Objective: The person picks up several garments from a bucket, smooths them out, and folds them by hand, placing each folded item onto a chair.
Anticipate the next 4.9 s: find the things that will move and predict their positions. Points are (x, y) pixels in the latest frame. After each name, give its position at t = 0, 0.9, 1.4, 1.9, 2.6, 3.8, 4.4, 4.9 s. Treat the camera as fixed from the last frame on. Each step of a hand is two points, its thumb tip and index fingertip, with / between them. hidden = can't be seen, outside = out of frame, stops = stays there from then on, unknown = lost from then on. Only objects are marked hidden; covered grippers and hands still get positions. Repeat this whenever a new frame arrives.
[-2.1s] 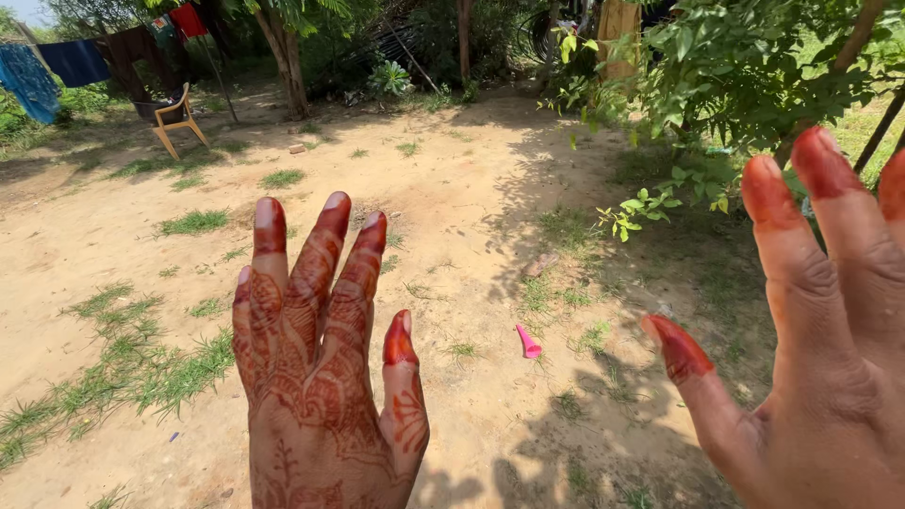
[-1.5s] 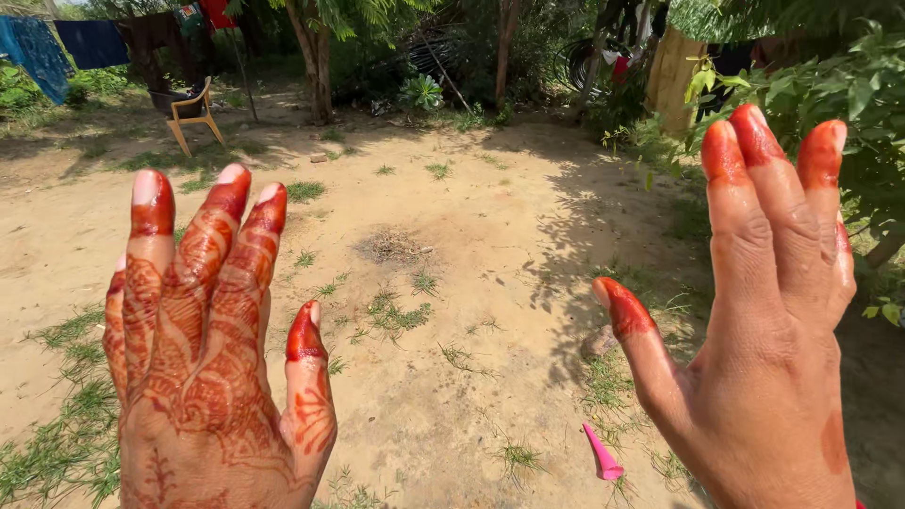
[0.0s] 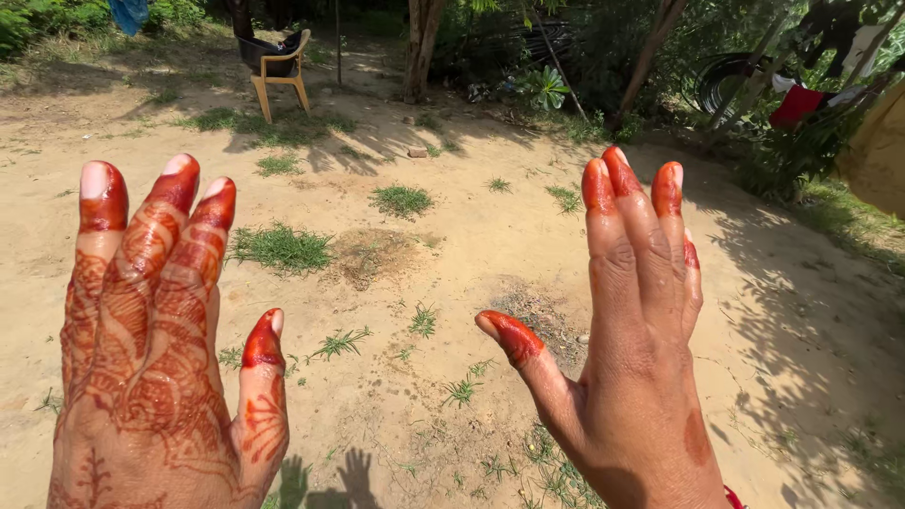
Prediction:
left hand: (251, 327)/(215, 183) (228, 98)/(230, 49) (188, 66)/(187, 29) (167, 39)/(153, 4) (172, 27)/outside (199, 7)/outside (214, 2)/outside (232, 9)/outside
right hand: (484, 323)/(604, 170) (341, 131)/(352, 64) (273, 73)/(272, 23) (234, 58)/(233, 14) (227, 34)/outside (236, 12)/outside (248, 14)/outside (255, 17)/(259, 1)

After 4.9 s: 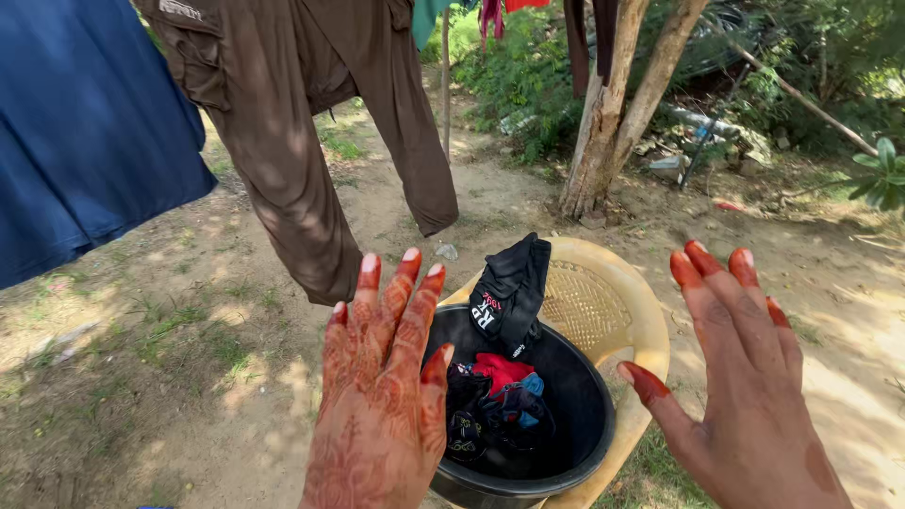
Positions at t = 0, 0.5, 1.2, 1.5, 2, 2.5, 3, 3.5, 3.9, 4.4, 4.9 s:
black printed shorts: (511, 294) (511, 294) (511, 294) (511, 294) (502, 272) (504, 225) (502, 237) (555, 283) (528, 297) (534, 271) (599, 218)
left hand: (440, 356)/(428, 272) (434, 249)/(431, 202) (487, 268)/(490, 243) (489, 288)/(489, 269) (485, 292)/(482, 277) (518, 276)/(522, 219) (562, 216)/(562, 204) (563, 155)/(562, 147) (568, 289)/(597, 266) (574, 227)/(573, 205) (578, 195)/(577, 166)
right hand: (634, 378)/(687, 258) (564, 305)/(588, 228) (536, 301)/(560, 285) (535, 300)/(553, 302) (538, 309)/(545, 313) (536, 255)/(538, 257) (588, 274)/(633, 237) (608, 367)/(624, 367) (580, 273)/(585, 259) (576, 315)/(624, 286) (648, 253)/(662, 232)

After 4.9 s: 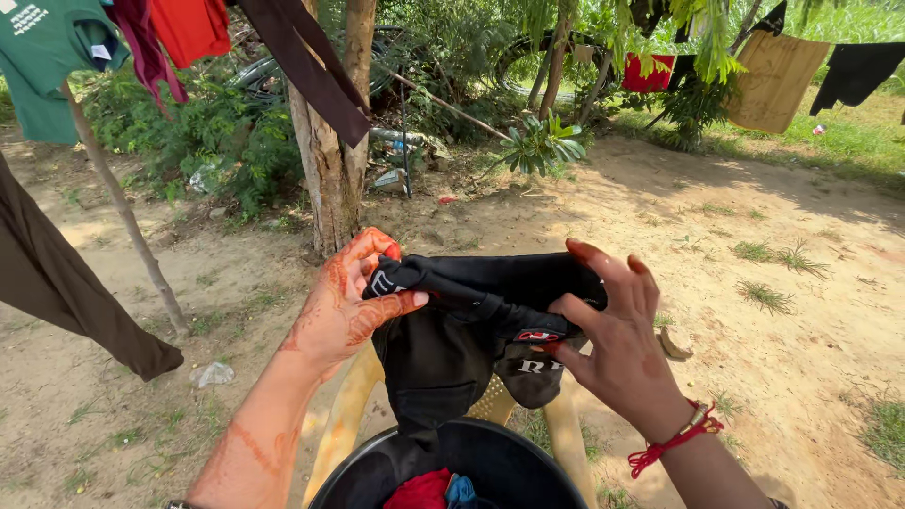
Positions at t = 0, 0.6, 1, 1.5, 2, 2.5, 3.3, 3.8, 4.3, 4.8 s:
black printed shorts: (474, 328) (512, 303) (480, 158) (450, 331) (439, 351) stops
black shirt: outside outside outside outside outside outside outside outside outside (460, 473)
left hand: (427, 304)/(403, 263) (428, 245)/(417, 237) (415, 129)/(408, 112) (379, 406)/(403, 386) (377, 411)/(381, 397) (369, 493)/(364, 474) outside outside (371, 461)/(374, 460) (451, 419)/(424, 368)
right hand: (548, 343)/(559, 317) (571, 249)/(580, 229) (556, 153)/(566, 125) (516, 418)/(499, 374) (506, 439)/(505, 399) outside/(529, 459) outside outside outside (460, 376)/(464, 339)

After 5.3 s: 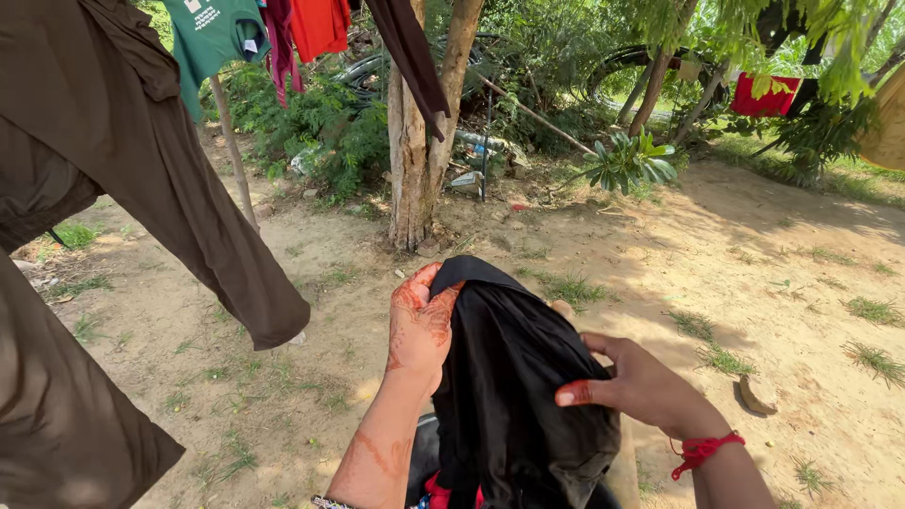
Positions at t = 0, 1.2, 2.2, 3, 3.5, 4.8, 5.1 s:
black shirt: (516, 389) outside outside outside outside outside outside
black plastic tub: (495, 481) (495, 481) outside outside outside outside outside
left hand: (466, 291)/(466, 273) outside outside outside unknown
right hand: (558, 391)/(559, 353) outside outside (467, 420)/(478, 413) outside outside outside

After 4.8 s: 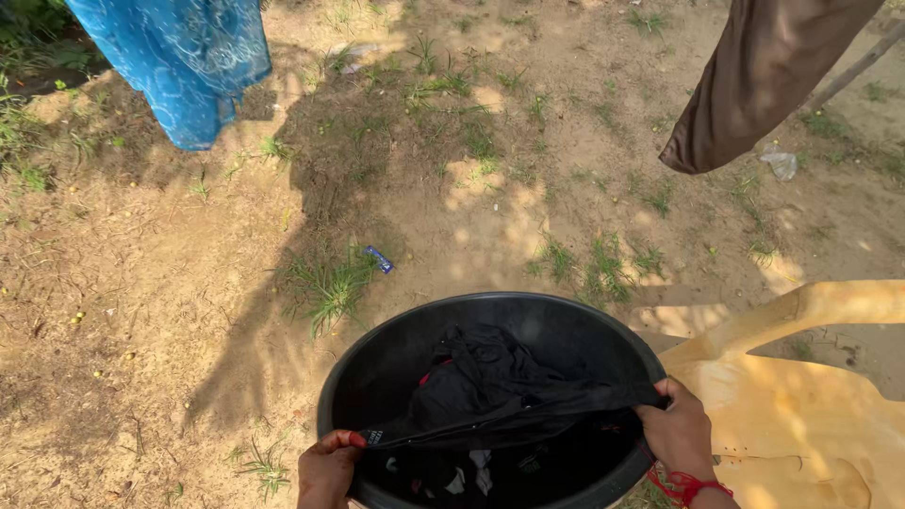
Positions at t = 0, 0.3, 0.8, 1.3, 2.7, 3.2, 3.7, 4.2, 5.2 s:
black shirt: (495, 393) (489, 383) (488, 414) (666, 479) hidden hidden hidden outside outside
black plastic tub: (492, 403) (489, 387) (527, 448) stops
left hand: (359, 454)/(362, 447) (396, 452)/(399, 451) (400, 422)/(406, 417) outside/(644, 364) unknown
right hand: (635, 406)/(651, 398) (596, 404)/(610, 397) (563, 427)/(574, 420) (757, 400)/(741, 377) unknown

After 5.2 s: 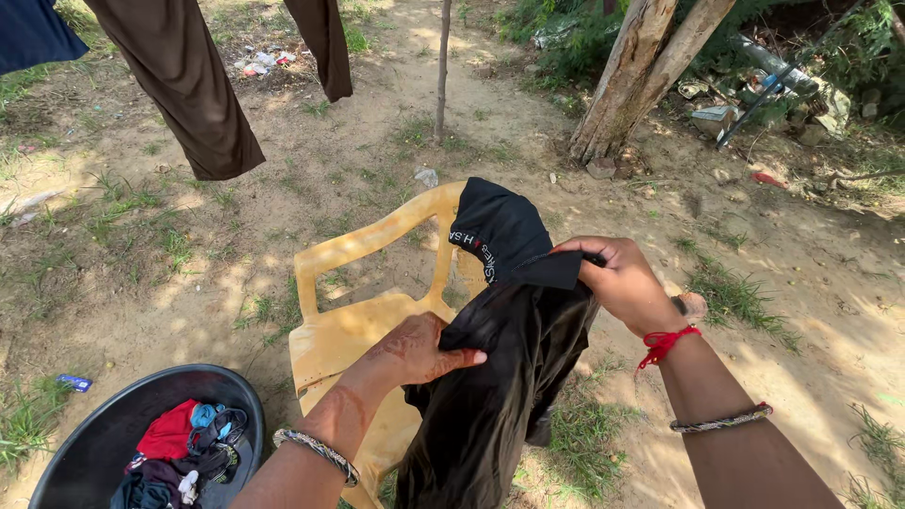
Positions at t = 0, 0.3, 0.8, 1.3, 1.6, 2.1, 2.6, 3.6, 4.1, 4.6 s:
black shirt: (502, 382) (505, 385) (468, 392) (443, 370) (429, 383) (426, 429) (426, 429) (426, 429) (426, 429) hidden
left hand: (475, 362)/(436, 347) (445, 398)/(410, 400) (408, 354)/(392, 365) (378, 325)/(366, 335) (360, 313)/(337, 293) (400, 317)/(397, 315) (312, 309)/(318, 306) outside outside outside/(4, 378)
right hand: (566, 263)/(553, 261) (569, 283)/(559, 273) (553, 299)/(553, 288) (524, 293)/(522, 286) (464, 322)/(473, 289) (482, 326)/(491, 300) (318, 324)/(348, 279) outside outside outside/(10, 347)

